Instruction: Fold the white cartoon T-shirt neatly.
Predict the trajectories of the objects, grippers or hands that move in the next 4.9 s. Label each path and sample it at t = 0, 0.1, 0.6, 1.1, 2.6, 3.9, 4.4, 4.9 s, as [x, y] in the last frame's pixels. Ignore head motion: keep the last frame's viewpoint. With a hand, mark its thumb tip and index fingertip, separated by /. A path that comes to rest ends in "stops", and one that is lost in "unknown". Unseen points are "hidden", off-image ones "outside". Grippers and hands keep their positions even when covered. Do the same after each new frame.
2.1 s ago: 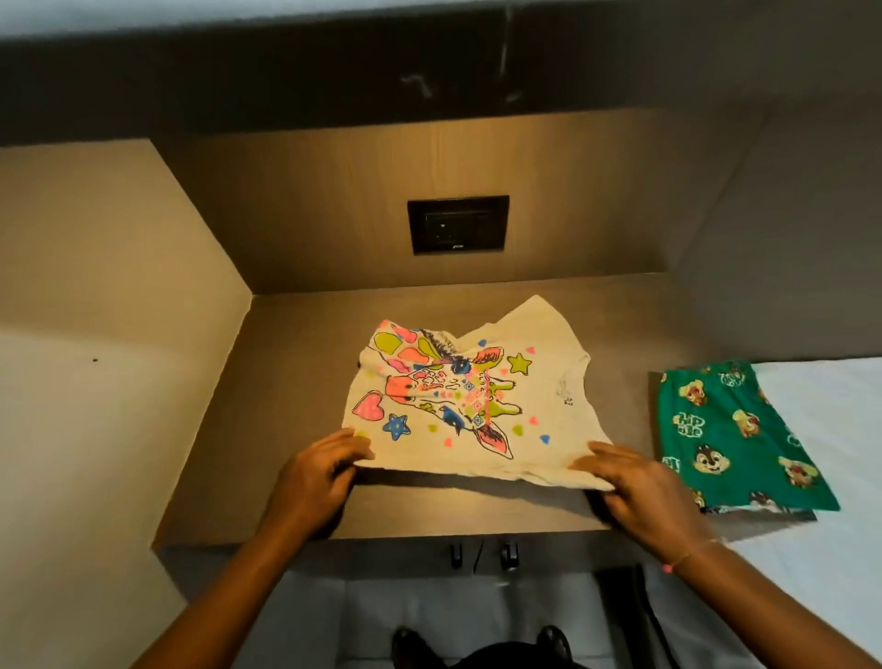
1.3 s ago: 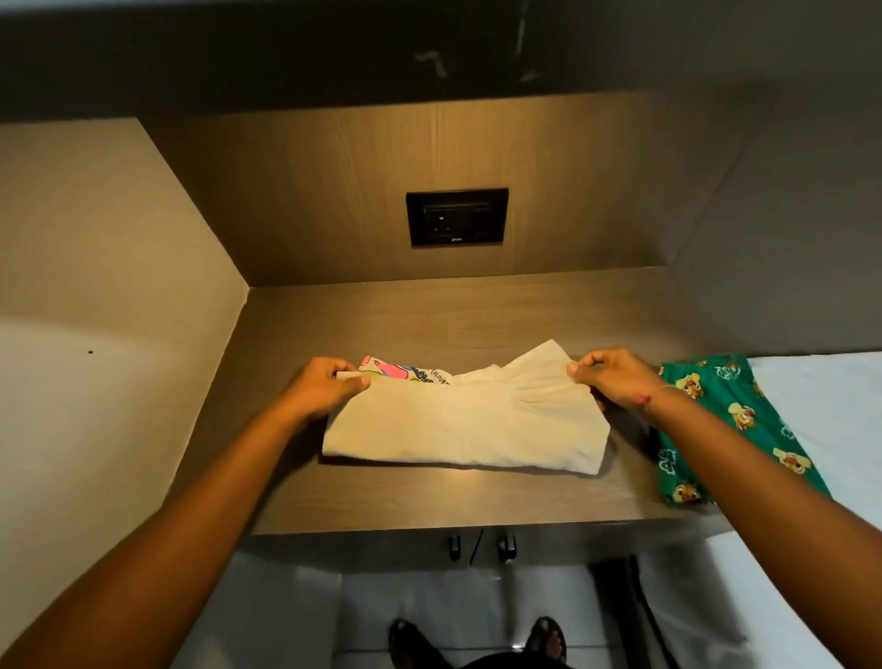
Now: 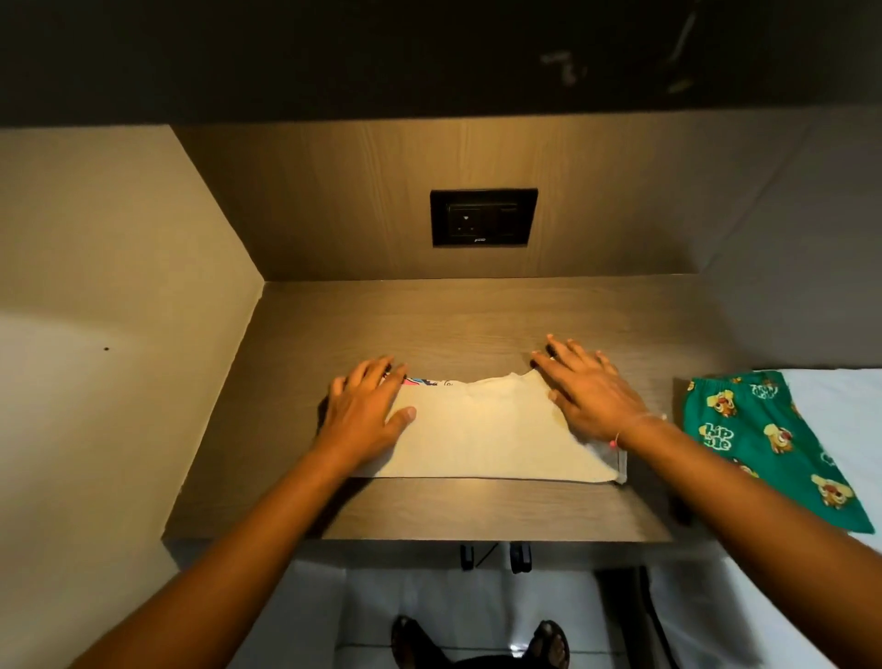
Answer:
white cartoon T-shirt: [482, 430] [482, 431] [485, 425] [480, 438] [488, 462] [473, 431] [473, 424] [609, 419]
left hand: [414, 408]/[403, 363] [404, 396]/[407, 352] [391, 385]/[392, 376] [427, 457]/[402, 411] [479, 558]/[483, 539] [472, 443]/[442, 380] [455, 417]/[443, 412] [601, 429]/[563, 365]
right hand: [548, 391]/[535, 348] [553, 388]/[536, 349] [568, 388]/[575, 382] [568, 453]/[553, 415] [535, 568]/[522, 546] [489, 426]/[489, 374] [490, 422]/[495, 412] [633, 428]/[650, 377]

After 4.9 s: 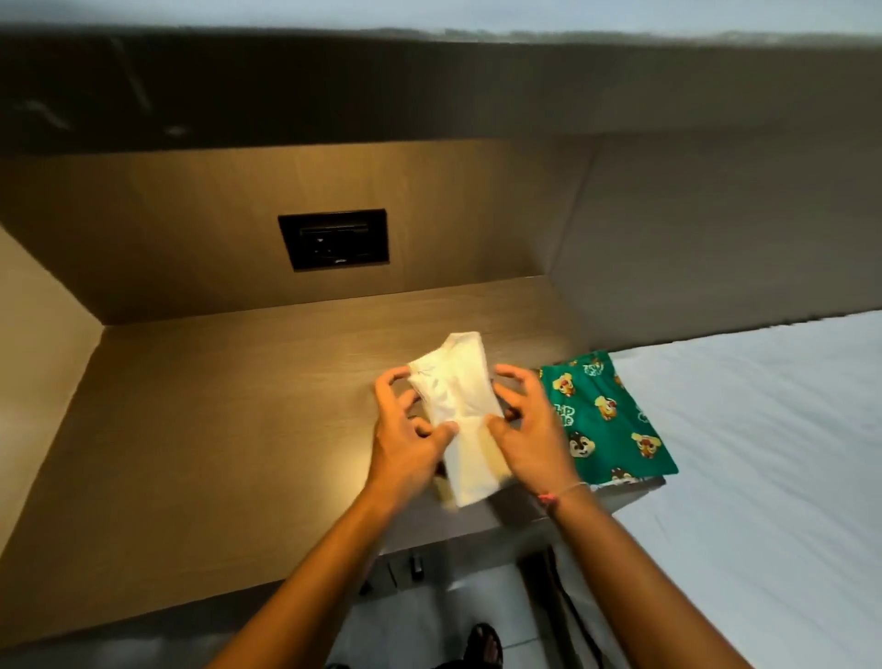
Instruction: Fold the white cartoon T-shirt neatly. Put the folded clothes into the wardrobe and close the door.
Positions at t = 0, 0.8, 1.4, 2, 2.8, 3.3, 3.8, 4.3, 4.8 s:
white cartoon T-shirt: [462, 417] [594, 416] [543, 410] [322, 445] [339, 436] [365, 440] [419, 497] hidden outside
folded clothes bundle with green chipmunk print: [604, 421] [604, 421] [522, 425] [280, 475] [288, 433] [319, 441] [300, 625] hidden outside
left hand: [456, 426]/[414, 372] [606, 453]/[579, 385] [544, 452]/[510, 391] [313, 498]/[279, 432] [319, 438]/[279, 397] [349, 437]/[305, 390] [401, 486]/[317, 383] unknown
right hand: [485, 421]/[491, 372] [610, 426]/[615, 380] [562, 420]/[578, 376] [338, 456]/[354, 398] [347, 443]/[381, 396] [379, 431]/[403, 379] [453, 472]/[510, 368] unknown

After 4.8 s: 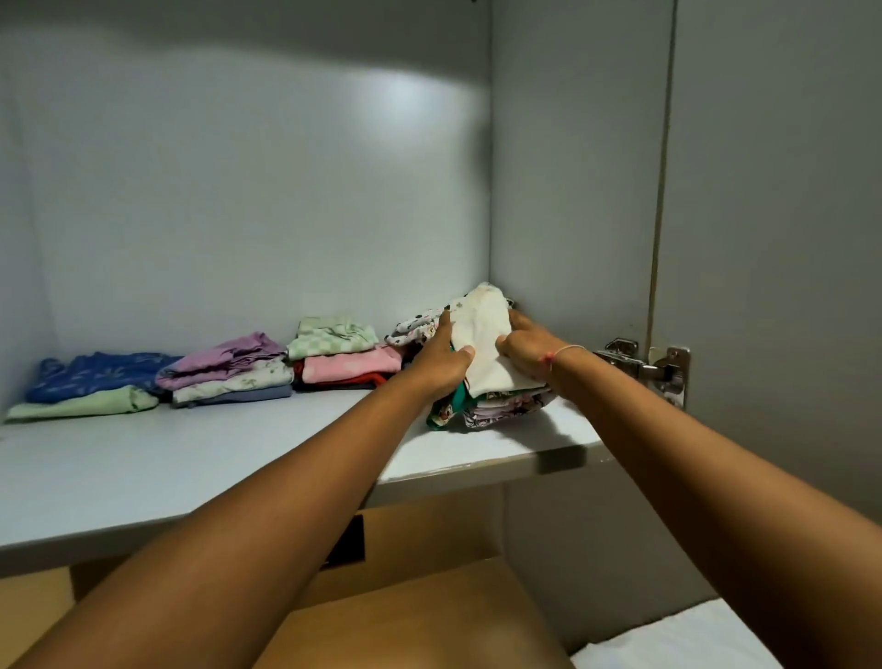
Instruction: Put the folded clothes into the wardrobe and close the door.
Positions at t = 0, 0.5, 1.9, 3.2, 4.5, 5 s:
white cartoon T-shirt: [485, 342] [497, 361] [512, 351] stops
left hand: [468, 346]/[444, 308] [460, 372]/[445, 359] [174, 319]/[113, 263] unknown
right hand: [502, 347]/[498, 314] [493, 341]/[498, 326] [373, 278]/[370, 220] unknown

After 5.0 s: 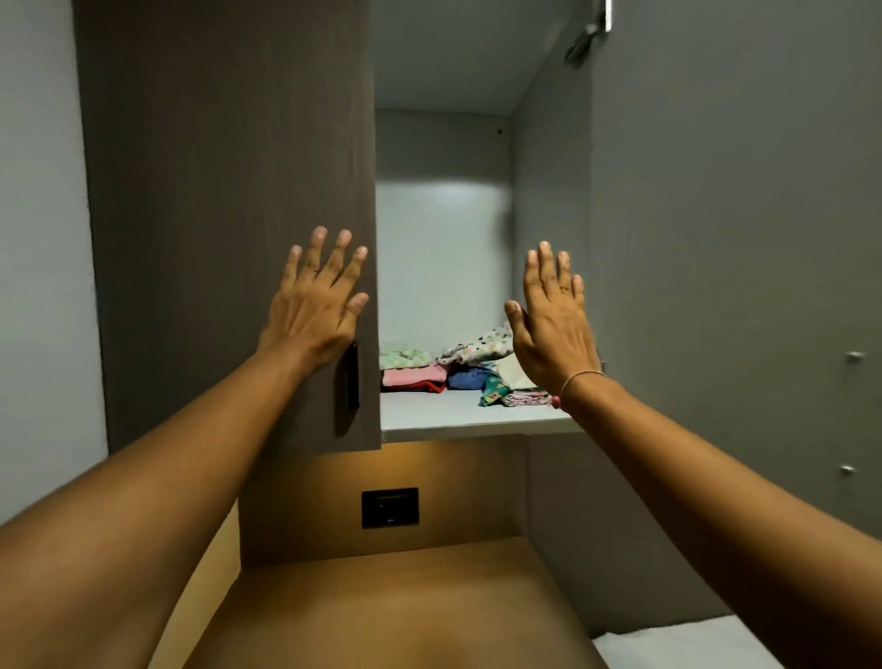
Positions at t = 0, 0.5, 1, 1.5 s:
gray-brown wardrobe door: [744, 269] [744, 269] [752, 178] [535, 204]
left hand: [359, 293]/[355, 246] [795, 205]/[792, 121] outside [447, 256]/[443, 194]
right hand: [514, 299]/[537, 249] outside [859, 345]/outside [472, 350]/[487, 286]

